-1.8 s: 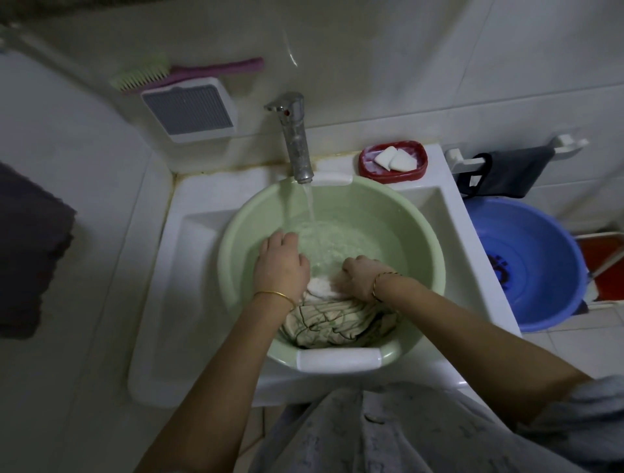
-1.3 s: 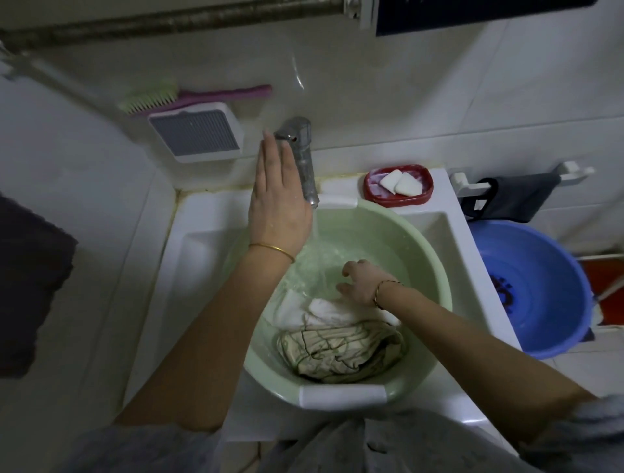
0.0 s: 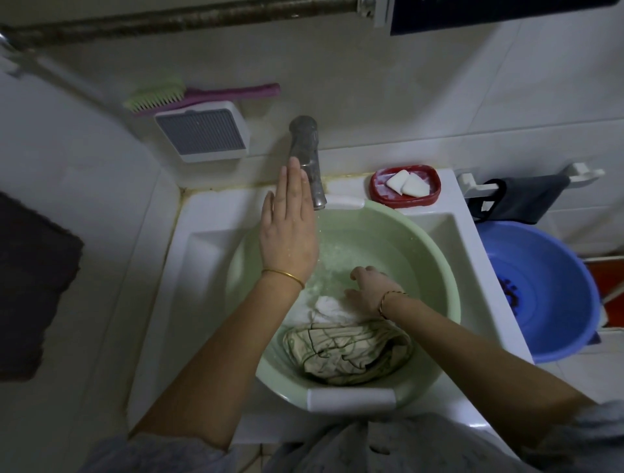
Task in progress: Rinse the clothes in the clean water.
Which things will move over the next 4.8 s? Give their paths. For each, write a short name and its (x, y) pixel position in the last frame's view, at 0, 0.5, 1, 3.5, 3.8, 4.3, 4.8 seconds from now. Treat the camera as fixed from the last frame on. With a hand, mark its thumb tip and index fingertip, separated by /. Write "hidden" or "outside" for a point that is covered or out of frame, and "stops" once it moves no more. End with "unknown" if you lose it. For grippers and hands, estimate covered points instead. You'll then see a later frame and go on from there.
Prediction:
white cloth: (330, 309) (336, 306) (342, 281) (339, 283) (319, 269) (327, 276) (330, 284)
left hand: (300, 223)/(294, 171) (324, 282)/(318, 248) (326, 296)/(321, 258) (323, 258)/(333, 265) (326, 277)/(302, 247) (311, 271)/(310, 267) (315, 260)/(329, 267)
right hand: (346, 288)/(354, 277) (332, 312)/(337, 281) (365, 274)/(368, 264) (340, 230)/(344, 253) (326, 277)/(332, 246) (339, 281)/(345, 265) (323, 236)/(325, 252)

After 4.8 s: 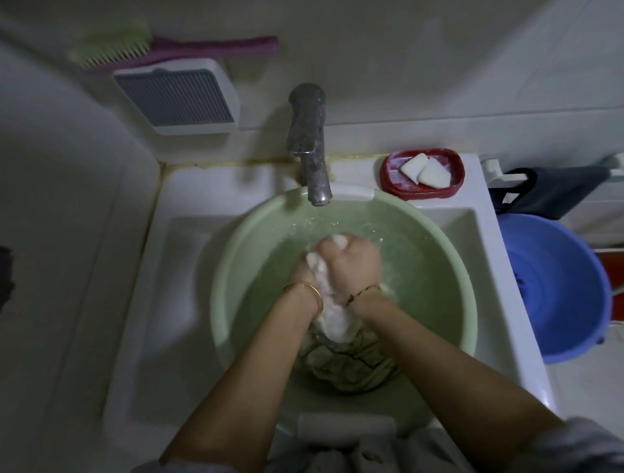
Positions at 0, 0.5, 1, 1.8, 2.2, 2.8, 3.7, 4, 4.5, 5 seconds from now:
beige checked garment: (351, 361) (351, 361) (351, 361) (351, 361) (351, 361) (340, 332) (370, 379) (366, 375) (366, 387) outside
white cloth: (331, 291) (314, 270) (325, 279) (328, 265) (331, 269) (348, 270) stops
left hand: (314, 256)/(330, 264) (329, 300)/(305, 256) (307, 237)/(325, 250) (330, 293)/(317, 256) (314, 280)/(304, 252) (317, 318)/(317, 271) (301, 279)/(305, 267) (332, 353)/(318, 292) (344, 303)/(329, 277) (339, 251)/(343, 235)
right hand: (326, 236)/(327, 251) (327, 286)/(322, 251) (308, 259)/(321, 264) (329, 295)/(331, 245) (365, 273)/(370, 249) (356, 308)/(340, 267) (357, 273)/(364, 277) (356, 333)/(360, 301) (362, 313)/(348, 283) (353, 292)/(351, 294)

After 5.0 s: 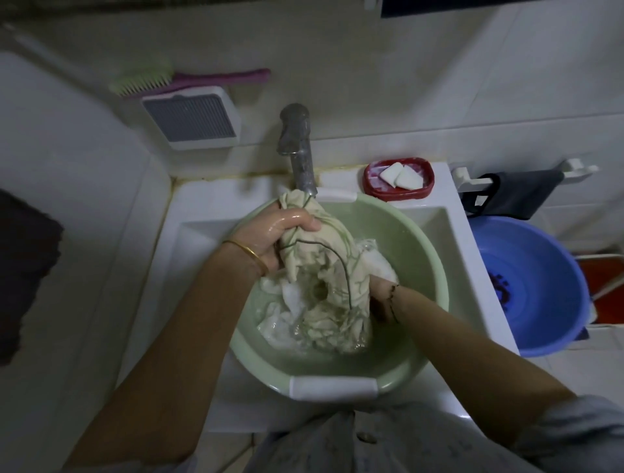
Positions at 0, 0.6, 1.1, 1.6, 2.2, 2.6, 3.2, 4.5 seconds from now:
beige checked garment: (324, 273) (333, 273) (330, 281) (332, 287) (333, 266) (318, 289) (318, 283) (312, 236)
white cloth: (371, 265) (371, 265) (325, 252) (361, 312) stops
left hand: (320, 230)/(323, 215) (282, 273)/(292, 237) (326, 292)/(317, 262) (330, 283)/(320, 251) (368, 286)/(338, 257) (303, 238)/(313, 239) (295, 253)/(290, 246) (298, 205)/(311, 218)
right hand: (339, 278)/(339, 284) (359, 252)/(365, 237) (339, 294)/(331, 262) (343, 279)/(342, 252) (349, 234)/(340, 237) (346, 290)/(350, 262) (331, 252)/(352, 237) (326, 201)/(305, 212)

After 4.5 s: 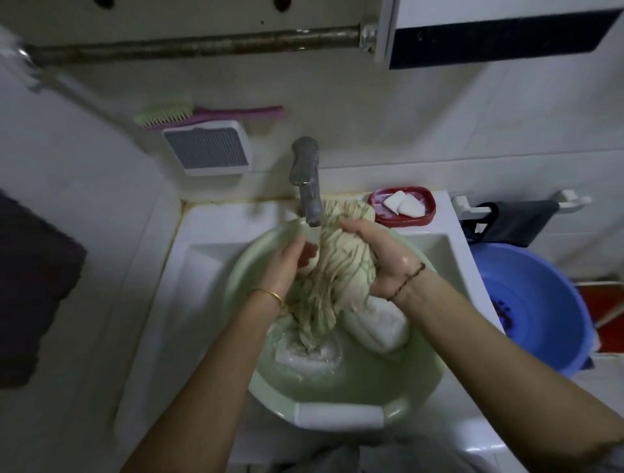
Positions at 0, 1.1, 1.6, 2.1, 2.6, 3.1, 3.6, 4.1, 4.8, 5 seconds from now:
beige checked garment: (333, 268) (333, 302) (328, 302) (327, 293) (335, 326) (324, 299) (329, 314) (322, 311) (330, 336) (332, 335)
left hand: (307, 231)/(320, 244) (335, 311)/(306, 273) (322, 290)/(319, 279) (339, 272)/(332, 281) (321, 323)/(316, 298) (316, 262)/(342, 265) (316, 301)/(315, 283) (306, 274)/(313, 283) (321, 332)/(313, 297) (309, 329)/(310, 310)
right hand: (336, 229)/(316, 239) (350, 272)/(356, 269) (349, 268)/(350, 257) (320, 255)/(329, 272) (346, 302)/(340, 281) (303, 264)/(318, 282) (349, 280)/(353, 265) (328, 280)/(330, 281) (334, 301)/(326, 271) (350, 297)/(336, 273)

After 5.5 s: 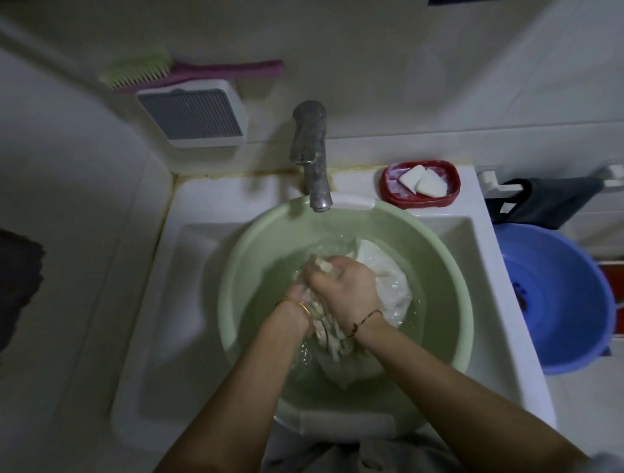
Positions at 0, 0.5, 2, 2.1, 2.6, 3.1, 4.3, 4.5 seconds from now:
beige checked garment: (327, 312) (331, 285) (317, 280) (317, 280) (317, 280) (317, 280) (317, 280) (329, 269)
white cloth: (385, 288) (385, 288) (368, 321) (365, 315) (355, 304) (372, 319) (381, 358) (351, 342)
left hand: (316, 259)/(345, 274) (292, 284)/(286, 247) (361, 342)/(349, 303) (365, 342)/(350, 311) (347, 284)/(357, 296) (358, 275)/(361, 286) (363, 324)/(353, 319) (337, 295)/(331, 282)
right hand: (308, 265)/(316, 282) (377, 249)/(371, 227) (379, 289)/(381, 247) (372, 294)/(377, 252) (370, 282)/(371, 283) (382, 272)/(390, 267) unknown

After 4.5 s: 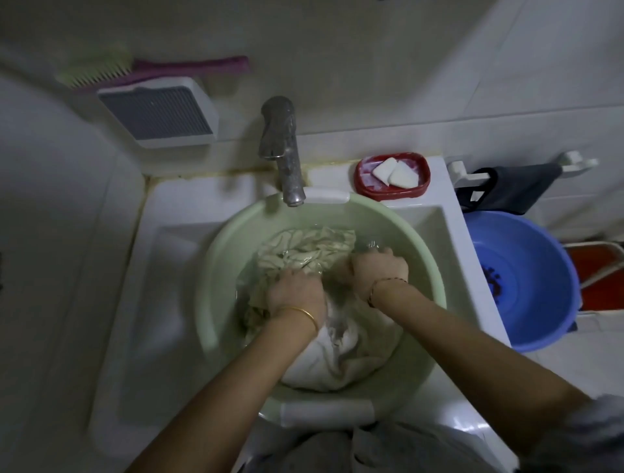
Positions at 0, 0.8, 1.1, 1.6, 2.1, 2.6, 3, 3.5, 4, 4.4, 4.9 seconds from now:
beige checked garment: (302, 261) (290, 257) (288, 256) (302, 276) (287, 264) (301, 281) (297, 294) (288, 270) (300, 291) (289, 312) (295, 302)
left hand: (316, 288)/(310, 276) (271, 237)/(290, 243) (289, 240)/(315, 247) (296, 286)/(285, 247) (276, 240)/(294, 244) (297, 247)/(298, 260) (288, 281)/(279, 261) (283, 248)/(301, 252) (300, 290)/(295, 253) (303, 294)/(287, 275) (288, 263)/(282, 245)
right hand: (360, 267)/(358, 258) (295, 268)/(301, 267) (285, 243)/(295, 265) (310, 266)/(321, 248) (293, 268)/(301, 259) (323, 234)/(328, 240) (331, 268)/(324, 250) (287, 241)/(291, 255) (319, 270)/(313, 245) (309, 283)/(301, 247) (335, 272)/(335, 249)

